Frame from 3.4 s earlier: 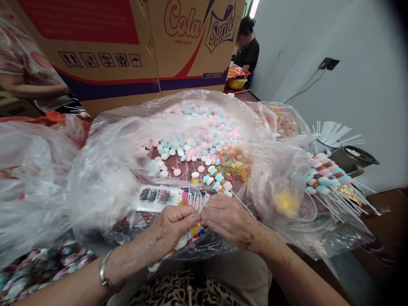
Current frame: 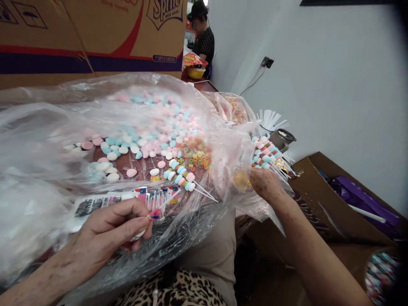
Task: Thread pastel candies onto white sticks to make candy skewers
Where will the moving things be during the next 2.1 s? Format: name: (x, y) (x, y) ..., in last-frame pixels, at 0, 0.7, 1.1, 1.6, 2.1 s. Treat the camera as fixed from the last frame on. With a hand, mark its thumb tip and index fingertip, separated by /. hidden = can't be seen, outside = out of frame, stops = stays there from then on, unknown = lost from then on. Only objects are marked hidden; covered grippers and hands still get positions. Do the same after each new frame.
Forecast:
candy skewer in printed wrapper: (140, 232) (143, 227) (148, 230) (150, 218) (150, 230)
left hand: (155, 221)/(146, 236) (159, 214)/(151, 230) (167, 199)/(160, 211) (160, 194)/(154, 204) (159, 226)/(161, 228)
right hand: (251, 176)/(249, 178) (268, 163)/(263, 166) (172, 198)/(169, 206) (167, 200)/(162, 209) (164, 225)/(165, 222)

